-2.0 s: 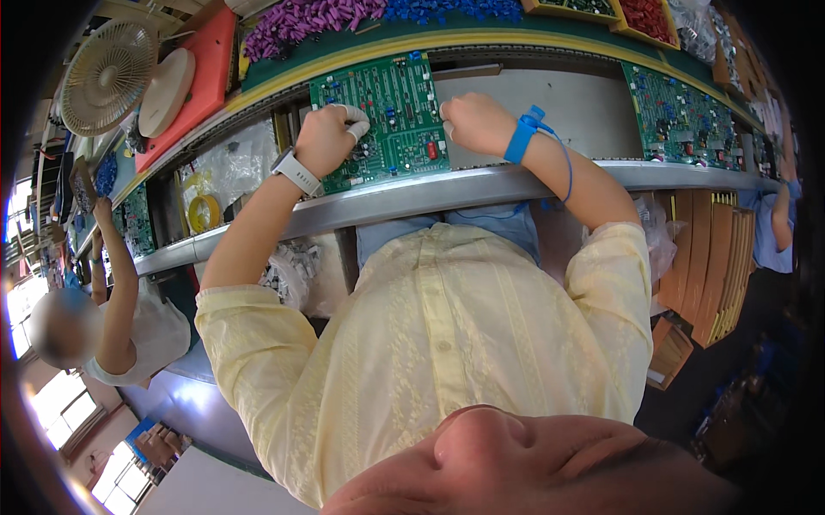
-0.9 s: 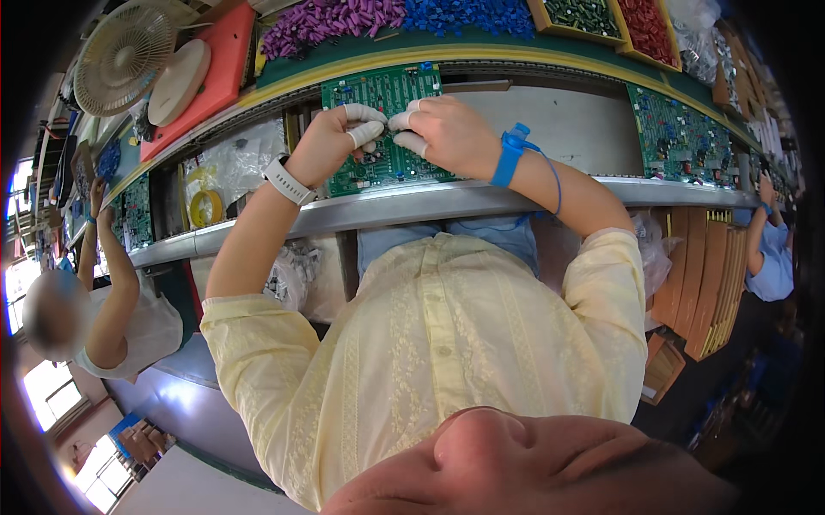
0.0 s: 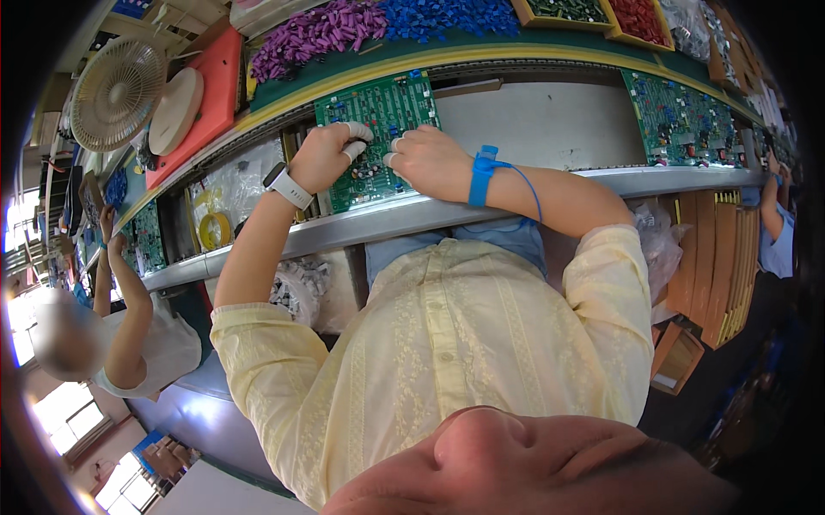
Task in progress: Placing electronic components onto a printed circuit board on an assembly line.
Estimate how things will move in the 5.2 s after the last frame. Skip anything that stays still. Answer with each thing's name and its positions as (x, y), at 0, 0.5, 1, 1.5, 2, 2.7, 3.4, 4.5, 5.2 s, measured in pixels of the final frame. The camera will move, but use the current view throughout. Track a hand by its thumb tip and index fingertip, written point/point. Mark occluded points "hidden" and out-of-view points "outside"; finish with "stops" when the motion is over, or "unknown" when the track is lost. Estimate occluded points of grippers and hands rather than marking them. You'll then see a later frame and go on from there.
left hand: (361, 148)/(365, 138) (363, 150)/(372, 141) (360, 153)/(368, 145) (355, 157)/(368, 145) (361, 156)/(382, 144) (369, 151)/(372, 133) (344, 174)/(325, 143) (364, 186)/(356, 179) (371, 68)/(368, 59)
right hand: (403, 170)/(399, 166) (402, 171)/(402, 169) (403, 170)/(403, 169) (404, 172)/(402, 173) (404, 172)/(401, 172) (374, 139)/(360, 127) (399, 143)/(387, 133) (407, 139)/(390, 143) (415, 122)/(395, 112)

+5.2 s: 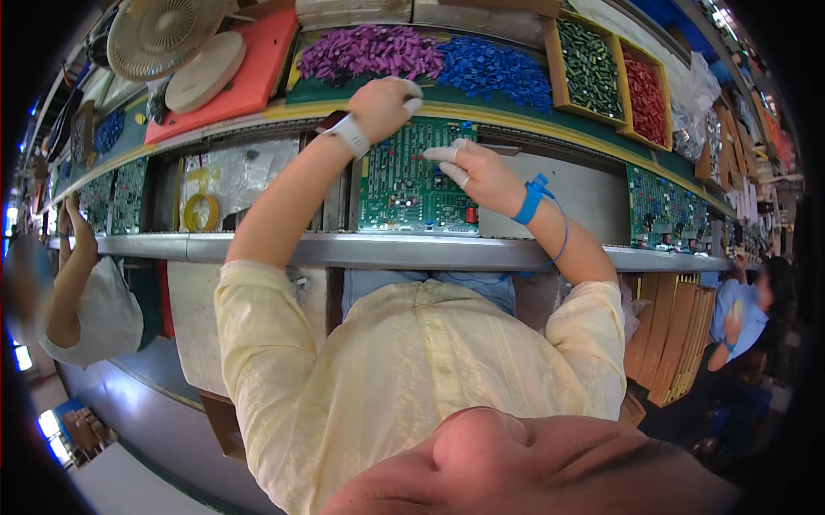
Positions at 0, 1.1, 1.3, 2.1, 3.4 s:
left hand: (417, 102)/(415, 93) (420, 150)/(422, 143) (422, 156)/(423, 152) (425, 159)/(425, 153) (390, 74)/(382, 59)
right hand: (446, 166)/(430, 152) (441, 163)/(436, 156) (442, 164)/(439, 158) (485, 98)/(486, 94) (440, 149)/(432, 142)

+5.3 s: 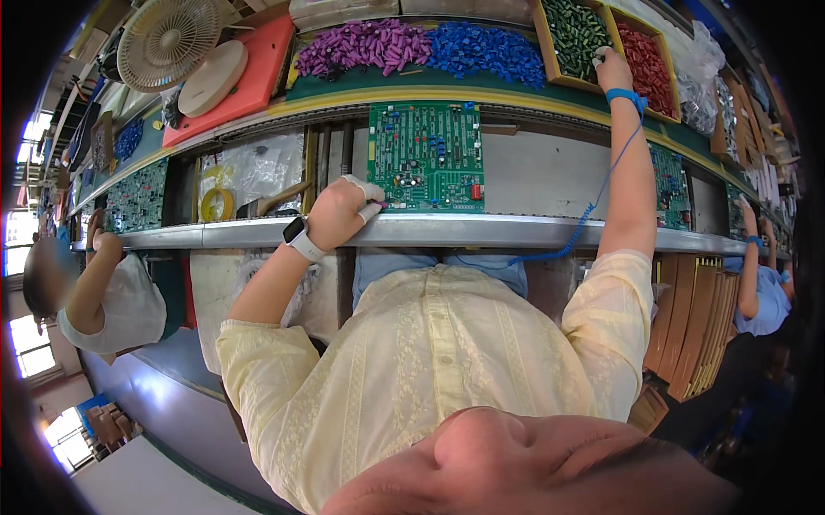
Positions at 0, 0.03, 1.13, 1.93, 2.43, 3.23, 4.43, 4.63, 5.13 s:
purple capacitor: (382, 205) (381, 205) (400, 207) stops
left hand: (377, 208)/(380, 199) (376, 209)/(380, 199) (392, 161)/(396, 154) (412, 172)/(413, 163) (406, 173)/(406, 151) (271, 289)/(268, 286) (248, 287)/(247, 282) (250, 286)/(248, 285) (374, 193)/(378, 175)
right hand: (593, 59)/(598, 53) (595, 58)/(599, 52) (430, 158)/(421, 146) (442, 159)/(432, 149) (442, 161)/(435, 157) (480, 168)/(472, 152) (627, 309)/(630, 306) (627, 304)/(629, 301) (638, 321)/(639, 317)

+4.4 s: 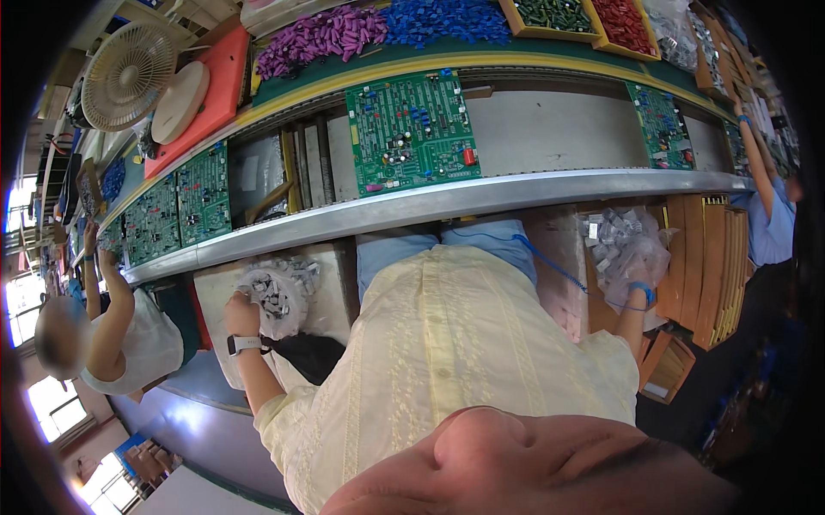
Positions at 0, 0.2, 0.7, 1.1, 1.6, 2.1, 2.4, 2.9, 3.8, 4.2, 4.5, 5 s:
green circuit board: (411, 133) (411, 133) (411, 133) (411, 133) (411, 133) (411, 133) (411, 133) (411, 133) (430, 128) (458, 126) stops
green circuit board: (204, 193) (204, 193) (204, 193) (204, 193) (204, 193) (204, 193) (204, 193) (205, 196) (323, 152) (348, 147) stops
gray block component: hidden hidden hidden (640, 201) (473, 139) (445, 145) (442, 146) hidden hidden hidden hidden hidden
left hand: (249, 299)/(248, 295) (251, 298)/(249, 297) (346, 181)/(347, 162) (363, 186)/(369, 171) (363, 184)/(369, 171) (367, 185)/(373, 174) (310, 178)/(306, 146) (182, 206)/(172, 204) (280, 170)/(265, 158) (395, 67)/(397, 59) (411, 61)/(413, 55) (352, 69)/(354, 61)
right hand: (637, 259)/(639, 256) (636, 254)/(638, 251) (650, 270)/(651, 266) (648, 201)/(638, 183) (476, 149)/(458, 137) (454, 153)/(435, 132) (456, 151)/(439, 137) (452, 151)/(437, 138) (422, 50)/(422, 44) (429, 57)/(429, 57) (396, 117)/(387, 116) (362, 131)/(354, 128)

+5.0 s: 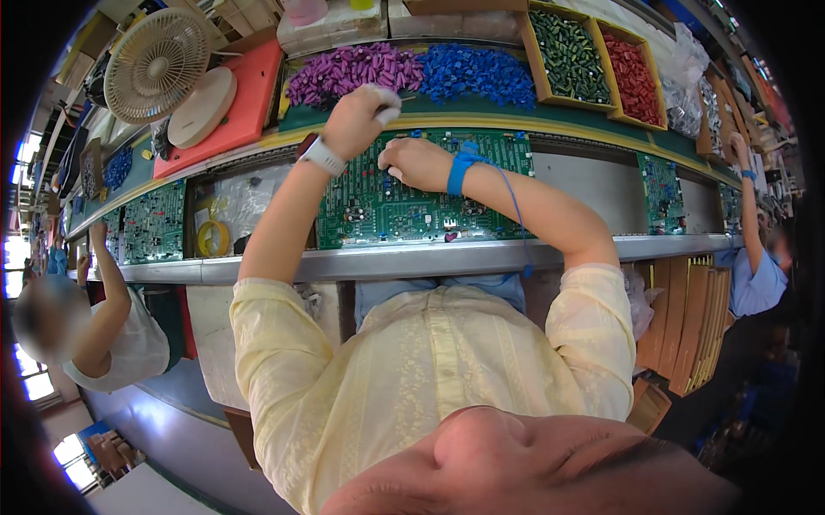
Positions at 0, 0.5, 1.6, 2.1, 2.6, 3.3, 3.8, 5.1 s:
left hand: (393, 112)/(396, 103) (373, 177)/(372, 170) (379, 171)/(379, 162) (329, 101)/(323, 93) (351, 155)/(347, 142) (365, 195)/(364, 187) (368, 200)/(367, 191) (344, 80)/(344, 69)
right hand: (391, 174)/(383, 169) (400, 163)/(392, 155) (405, 132)/(399, 126) (390, 161)/(382, 157) (391, 167)/(386, 163) (628, 99)/(629, 99) (624, 94)/(630, 95) (447, 221)/(440, 212)

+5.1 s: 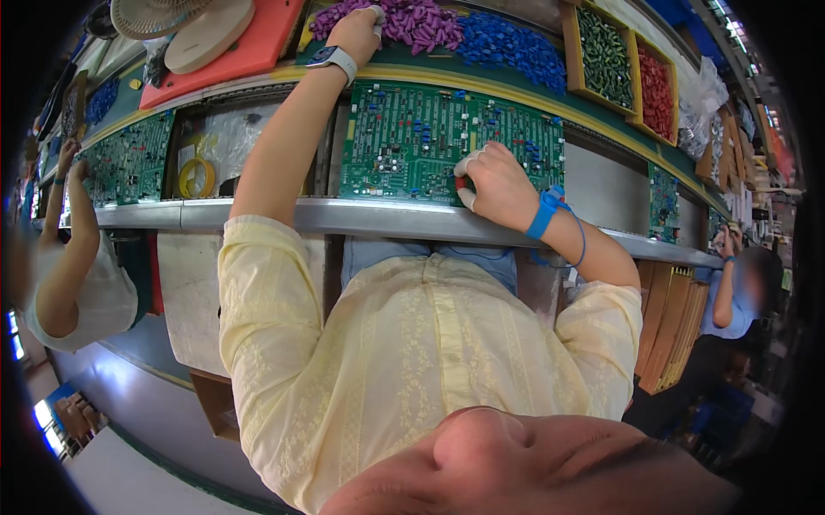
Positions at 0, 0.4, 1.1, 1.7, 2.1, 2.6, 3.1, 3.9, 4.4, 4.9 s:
dark green capacitor: hidden hidden hidden hidden hidden (441, 120) (444, 127) (434, 141) (428, 145) (435, 140)
dark green capacitor: hidden hidden hidden hidden hidden (423, 121) (422, 134) (373, 144) (382, 152) (376, 161)
left hand: (376, 25)/(378, 15) (379, 55)/(380, 43) (347, 191)/(352, 182) (355, 194)/(361, 187) (362, 197)/(370, 187) (429, 145)/(422, 101) (438, 155)/(427, 106) (376, 147)/(382, 138) (376, 153)/(381, 144) (376, 163)/(381, 153)
right hand: (468, 187)/(463, 177) (469, 186)/(466, 179) (533, 100)/(533, 90) (602, 74)/(603, 64) (606, 69)/(609, 64) (442, 127)/(435, 109) (434, 138)/(433, 124) (435, 152)/(427, 137) (433, 152)/(426, 140) (430, 155)/(419, 138)

